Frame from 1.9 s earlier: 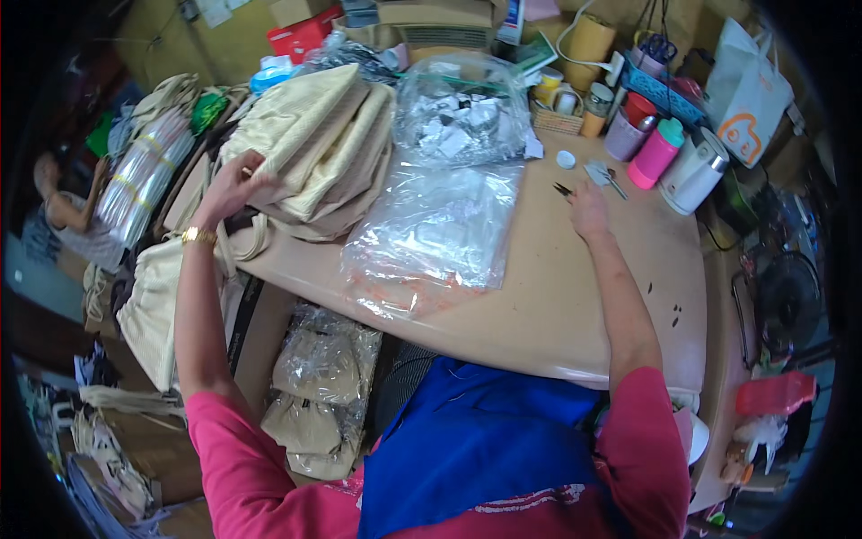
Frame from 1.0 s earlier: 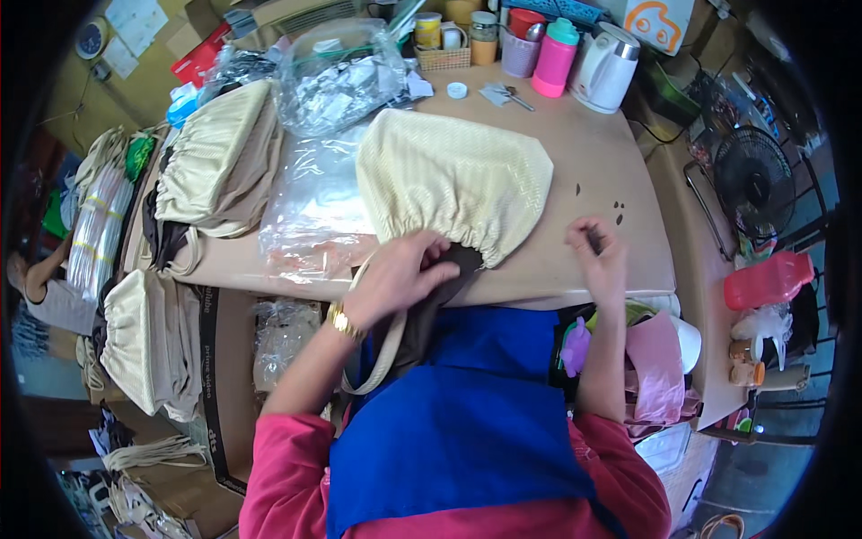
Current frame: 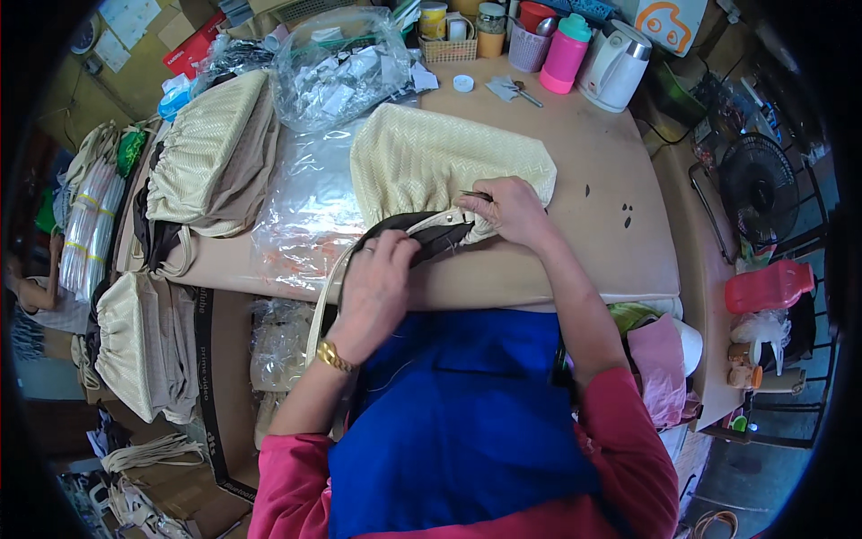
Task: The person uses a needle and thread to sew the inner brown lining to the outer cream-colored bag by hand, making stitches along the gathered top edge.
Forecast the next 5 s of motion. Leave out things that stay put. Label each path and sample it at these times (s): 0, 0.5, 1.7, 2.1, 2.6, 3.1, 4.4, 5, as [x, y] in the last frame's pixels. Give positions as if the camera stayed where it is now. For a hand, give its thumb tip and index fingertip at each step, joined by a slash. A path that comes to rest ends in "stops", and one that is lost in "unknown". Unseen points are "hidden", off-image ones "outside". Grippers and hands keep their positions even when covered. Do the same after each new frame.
cream woven bag with brown lining: [447, 172] [442, 190] [453, 186] [452, 187] [449, 186] [448, 187] [445, 162] [448, 164]
black thread snips: [478, 198] [453, 298] [501, 273] [499, 266] [487, 278] [488, 278] [499, 198] [572, 192]
left hand: [398, 279]/[412, 244] [381, 265]/[390, 251] [459, 269]/[457, 272] [466, 289]/[457, 263] [472, 282]/[475, 265] [448, 264]/[448, 282] [431, 275]/[438, 253] [456, 286]/[443, 280]
right hand: [456, 203]/[482, 204] [440, 296]/[439, 279] [489, 270]/[485, 249] [476, 272]/[477, 264] [481, 275]/[483, 269] [493, 289]/[496, 262] [490, 200]/[495, 181] [521, 201]/[520, 201]

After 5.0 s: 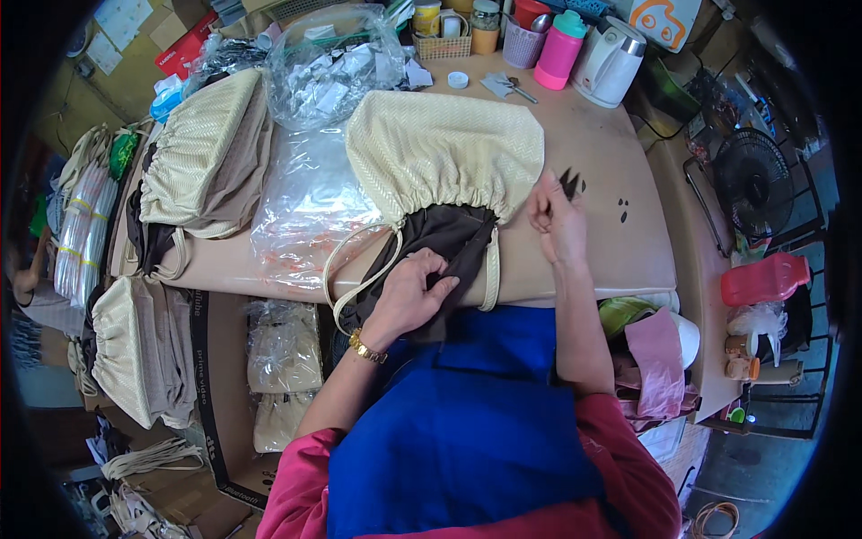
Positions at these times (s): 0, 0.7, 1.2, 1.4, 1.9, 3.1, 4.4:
cream woven bag with brown lining: [444, 162] [446, 165] [446, 166] [446, 166] [443, 170] [436, 149] [424, 152]
black thread snips: [568, 189] [489, 242] [546, 243] [516, 242] [466, 255] [446, 225] [406, 257]
left hand: [454, 284]/[440, 278] [469, 274]/[446, 222] [471, 259]/[467, 244] [455, 249]/[458, 261] [438, 250]/[439, 266] [420, 266]/[413, 222] [376, 250]/[387, 248]
right hand: [518, 198]/[517, 198] [467, 249]/[471, 243] [506, 245]/[506, 253] [500, 246]/[506, 233] [468, 263]/[476, 242] [427, 239]/[434, 230] [433, 256]/[430, 222]

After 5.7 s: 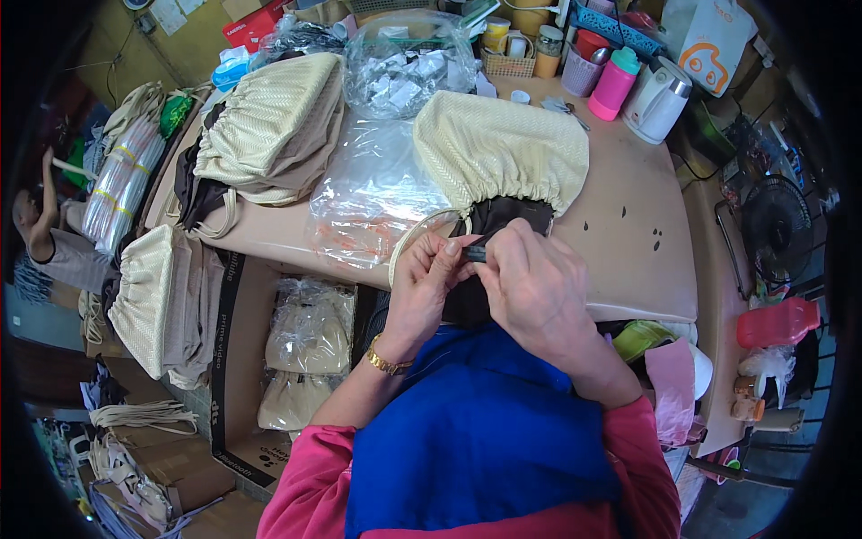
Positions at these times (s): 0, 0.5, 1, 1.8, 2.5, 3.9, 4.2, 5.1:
cream woven bag with brown lining: [501, 156] [504, 160] [502, 167] [499, 176] stops
black thread snips: [478, 252] [582, 316] [558, 286] [612, 213] stops
left hand: [448, 243]/[458, 258] [463, 297]/[444, 302] [440, 298]/[438, 293] [422, 321]/[423, 309] [412, 320]/[425, 309] [443, 229]/[451, 220] [432, 242]/[449, 224] [461, 231]/[443, 223]
right hand: [489, 262]/[497, 254] [565, 323]/[573, 306] [551, 294]/[557, 283] [477, 336]/[456, 280] [493, 346]/[492, 282] [509, 312]/[503, 279] [511, 313]/[504, 281] [494, 252]/[495, 237]

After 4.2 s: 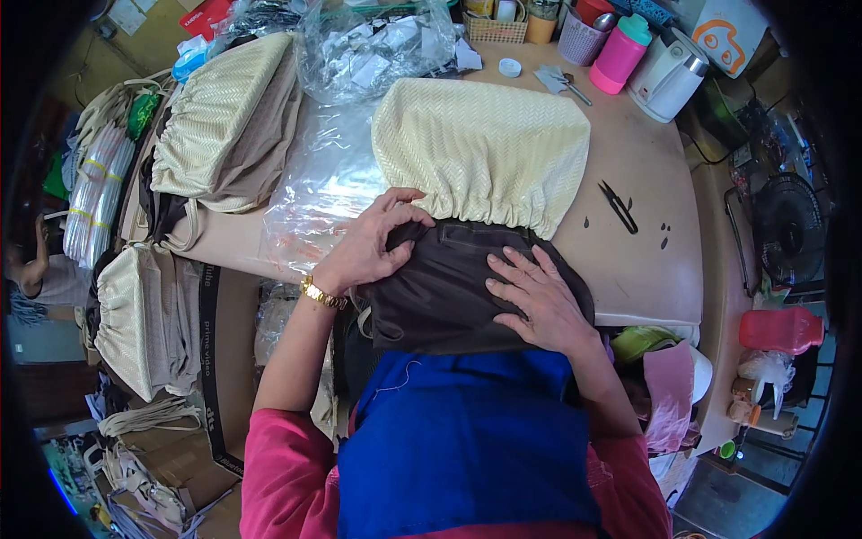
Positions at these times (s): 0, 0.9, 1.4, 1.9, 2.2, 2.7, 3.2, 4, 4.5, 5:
black thread snips: [618, 206] [618, 206] [618, 206] [618, 206] [618, 206] [618, 206] [621, 191] [463, 255] [485, 245] [477, 254]
left hand: [408, 245]/[427, 224] [443, 230]/[420, 223] [411, 237]/[411, 242] [422, 254]/[420, 260] [419, 251]/[419, 258] [413, 252]/[411, 256] [409, 260]/[411, 256] [429, 254]/[421, 225] [444, 250]/[442, 231] [443, 248]/[442, 237]
right hand: [501, 320]/[493, 287] [479, 260]/[481, 243] [457, 248]/[462, 240] [450, 242]/[463, 228] [449, 243]/[454, 238] [546, 239]/[548, 250] [614, 195]/[610, 188] [448, 242]/[448, 228] [454, 240]/[459, 237] [455, 247]/[453, 237]

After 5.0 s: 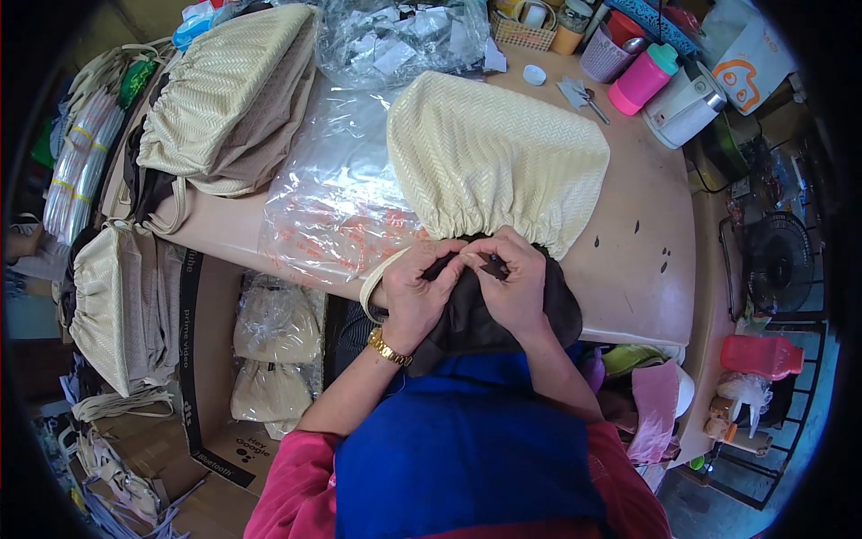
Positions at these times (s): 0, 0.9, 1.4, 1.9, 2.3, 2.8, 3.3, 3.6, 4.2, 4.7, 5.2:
cream woven bag with brown lining: [496, 164] [496, 169] [498, 171] [502, 173] [498, 170] [495, 169] [497, 168] [496, 168] [499, 174] [512, 178] [525, 168]
black thread snips: [493, 265] [501, 275] [626, 225] [629, 230] [521, 245] [483, 255] [539, 245] [569, 240] [620, 231] [631, 246] [631, 246]
left hand: [456, 256]/[457, 244] [451, 264]/[448, 260] [383, 333]/[377, 332] [442, 252]/[431, 224] [445, 266]/[447, 249] [445, 255]/[441, 243] [440, 262]/[437, 255] [444, 264]/[439, 258] [417, 372]/[420, 354] [491, 380]/[495, 365] [485, 209]/[498, 186]
right hand: [471, 257]/[470, 246] [478, 266]/[487, 254] [609, 233]/[619, 216] [625, 231]/[630, 224] [506, 246]/[509, 227] [471, 256]/[476, 247] [473, 269]/[479, 242] [469, 267]/[475, 246] [604, 235]/[616, 223] [501, 374]/[512, 335] [521, 344]/[511, 352]

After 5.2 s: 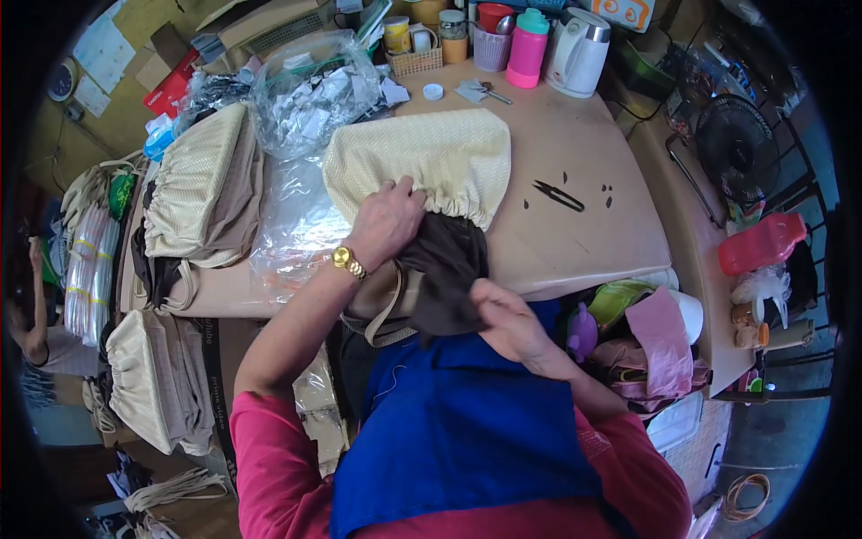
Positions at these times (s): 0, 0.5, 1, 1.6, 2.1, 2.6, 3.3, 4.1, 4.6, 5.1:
cream woven bag with brown lining: [424, 168] [398, 146] [443, 141] [404, 137] [477, 183] [481, 188] [462, 186] [458, 191] stops
black thread snips: [559, 195] [559, 195] [559, 195] [559, 195] [568, 186] [554, 244] [518, 218] [514, 241] [490, 280] [479, 278]
left hand: [416, 214]/[420, 192] [495, 201]/[503, 173] [443, 162]/[453, 136] [353, 110]/[362, 98] [456, 259]/[462, 226] [441, 305]/[430, 273] [456, 270]/[444, 224] [467, 274]/[462, 263] [446, 276]/[442, 281] [454, 284]/[449, 290]
right hand: [467, 306]/[462, 316] [398, 196]/[397, 180] [409, 196]/[407, 181] [488, 216]/[483, 196] [568, 185]/[567, 170] [538, 238]/[530, 265] [494, 217]/[476, 213] [486, 253]/[488, 209] [492, 290]/[492, 266] [484, 288]/[487, 280]

